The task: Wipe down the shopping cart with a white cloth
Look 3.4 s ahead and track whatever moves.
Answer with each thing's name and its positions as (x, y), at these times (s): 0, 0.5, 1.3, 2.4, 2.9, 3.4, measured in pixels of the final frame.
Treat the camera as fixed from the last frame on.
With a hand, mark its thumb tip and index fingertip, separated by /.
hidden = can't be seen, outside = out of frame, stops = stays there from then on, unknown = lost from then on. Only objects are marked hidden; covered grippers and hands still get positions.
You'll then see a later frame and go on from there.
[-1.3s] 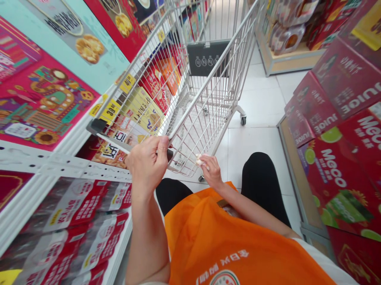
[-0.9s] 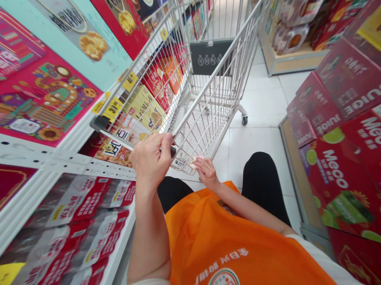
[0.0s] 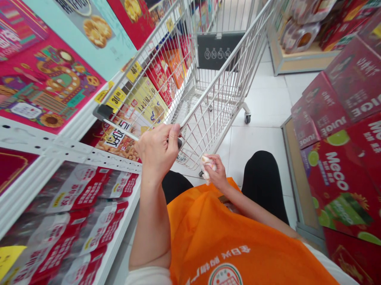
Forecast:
metal shopping cart: (201, 85) (199, 86) (194, 90) (195, 91) (196, 89) (197, 86)
white patterned cloth: (206, 162) (188, 165) (205, 160) (202, 156) (209, 145) (210, 140)
left hand: (178, 126)/(178, 140) (178, 127)/(177, 141) (178, 128)/(175, 145) (173, 131)/(169, 148) (171, 133)/(168, 149) (165, 134)/(163, 150)
right hand: (206, 164)/(206, 159) (189, 174)/(180, 169) (205, 166)/(199, 160) (203, 161)/(197, 157) (210, 148)/(206, 146) (211, 142)/(208, 141)

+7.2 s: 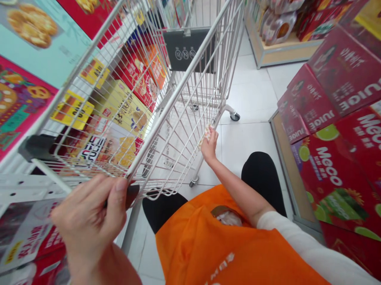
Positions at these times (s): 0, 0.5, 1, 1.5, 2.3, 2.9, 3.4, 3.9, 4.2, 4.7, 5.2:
metal shopping cart: (168, 97) (168, 102) (166, 104) (161, 107) (158, 116) (156, 118) (157, 120) (153, 115) (151, 118) (156, 114) (147, 123)
white patterned cloth: (207, 134) (203, 143) (198, 154) (198, 159) (200, 155) (203, 155) (184, 193) (178, 196) (177, 194) (182, 186) (181, 189)
left hand: (122, 181)/(122, 200) (124, 182)/(125, 198) (124, 179)/(128, 191) (126, 180)/(125, 204) (128, 179)/(127, 201) (130, 181)/(128, 204) (134, 177)/(135, 197) (143, 175)/(146, 189) (149, 173)/(153, 186) (74, 212)/(119, 194) (101, 196)/(132, 190)
right hand: (206, 141)/(208, 127) (204, 147)/(204, 137) (198, 160)/(197, 153) (198, 166)/(195, 156) (198, 159)/(201, 150) (204, 161)/(203, 151) (188, 195)/(182, 193) (182, 205)/(172, 205) (179, 206)/(170, 208) (188, 198)/(174, 195) (187, 196)/(175, 201)

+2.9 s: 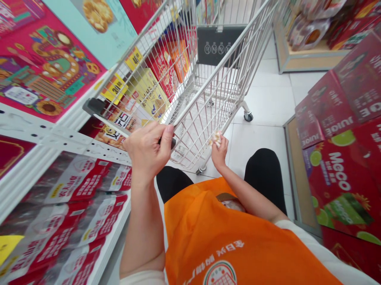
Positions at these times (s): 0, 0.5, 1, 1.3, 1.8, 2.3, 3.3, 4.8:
metal shopping cart: (199, 81) (200, 83) (198, 77) (197, 80) (198, 80) (191, 85) (189, 61) (181, 74)
white patterned cloth: (215, 140) (195, 169) (190, 169) (189, 167) (198, 156) (198, 154) (225, 125) (220, 158)
left hand: (171, 127)/(163, 148) (174, 125)/(168, 145) (180, 125)/(176, 142) (185, 124)/(181, 142) (135, 138)/(153, 145) (150, 134)/(163, 144) (207, 153)/(207, 118) (200, 163)/(189, 157)
right hand: (215, 145)/(217, 136) (197, 172)/(193, 168) (192, 177)/(184, 175) (189, 177)/(182, 176) (201, 167)/(190, 162) (202, 161)/(193, 162) (221, 147)/(214, 122) (228, 161)/(230, 149)

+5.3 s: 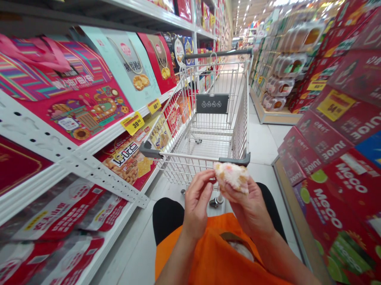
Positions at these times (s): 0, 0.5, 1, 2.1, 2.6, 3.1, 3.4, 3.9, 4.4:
metal shopping cart: (210, 124) (209, 123) (217, 123) (218, 121) (218, 122) (223, 122) (217, 123) (212, 123) (218, 124)
white patterned cloth: (232, 177) (229, 152) (215, 150) (217, 150) (211, 154) (225, 153) (209, 160) (207, 160) (213, 161)
left hand: (210, 184)/(216, 176) (183, 156)/(180, 156) (210, 158)/(202, 160) (170, 143)/(189, 149) (174, 147)/(191, 154) unknown
right hand: (226, 184)/(228, 169) (229, 158)/(228, 155) (213, 155)/(212, 150) (218, 155)/(215, 152) (211, 158)/(209, 157) (209, 159)/(208, 162) (202, 170)/(199, 166) (202, 174)/(198, 166) (208, 175)/(205, 166)

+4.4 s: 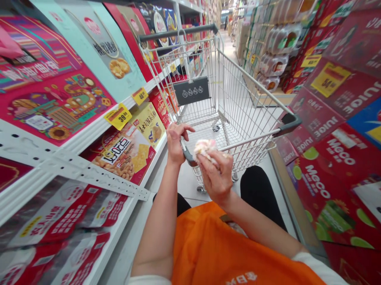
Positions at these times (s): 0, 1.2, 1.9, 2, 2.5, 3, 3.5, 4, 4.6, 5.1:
metal shopping cart: (207, 108) (206, 113) (214, 112) stops
white patterned cloth: (205, 150) (230, 156) (244, 149) (234, 152) (247, 146) (257, 141) (232, 147) (236, 147) (248, 144) (278, 139)
left hand: (169, 133)/(197, 133) (171, 132)/(196, 139) (190, 132)/(199, 140) (208, 136)/(207, 144) (227, 150)/(208, 154) (220, 151)/(202, 154) (215, 154)/(196, 155) (210, 151)/(194, 156) (208, 151)/(192, 155) (203, 149)/(190, 153)
right hand: (201, 164)/(196, 155) (228, 168)/(222, 164) (238, 158)/(235, 156) (227, 161)/(222, 158) (243, 154)/(239, 152) (255, 150)/(251, 144) (233, 157)/(227, 151) (234, 156)/(228, 151) (246, 152)/(243, 145) (276, 143)/(275, 138)

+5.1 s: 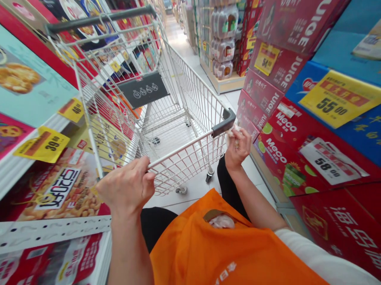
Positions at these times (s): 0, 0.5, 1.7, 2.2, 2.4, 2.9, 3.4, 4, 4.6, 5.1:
metal shopping cart: (156, 116) (159, 113) (163, 116) (160, 117) (159, 117) (155, 117) (150, 118) (145, 119) (140, 121) (140, 122)
white patterned cloth: (233, 131) (239, 127) (224, 129) (221, 130) (208, 136) (211, 133) (189, 161) (153, 171) (177, 162) (174, 166)
left hand: (154, 168)/(145, 174) (159, 165)/(149, 171) (134, 160)/(147, 163) (142, 154)/(145, 170) (142, 151)/(147, 168) (127, 164)/(147, 159) (117, 156)/(142, 163) (144, 137)/(148, 154) (143, 134)/(150, 152) (139, 136)/(149, 156)
right hand: (232, 136)/(231, 130) (234, 133)/(231, 126) (222, 135)/(219, 129) (218, 136)/(214, 132) (208, 143)/(204, 138) (210, 140)/(206, 136) (176, 168)/(167, 166) (154, 180)/(145, 177) (173, 173)/(167, 170) (171, 177)/(163, 174)

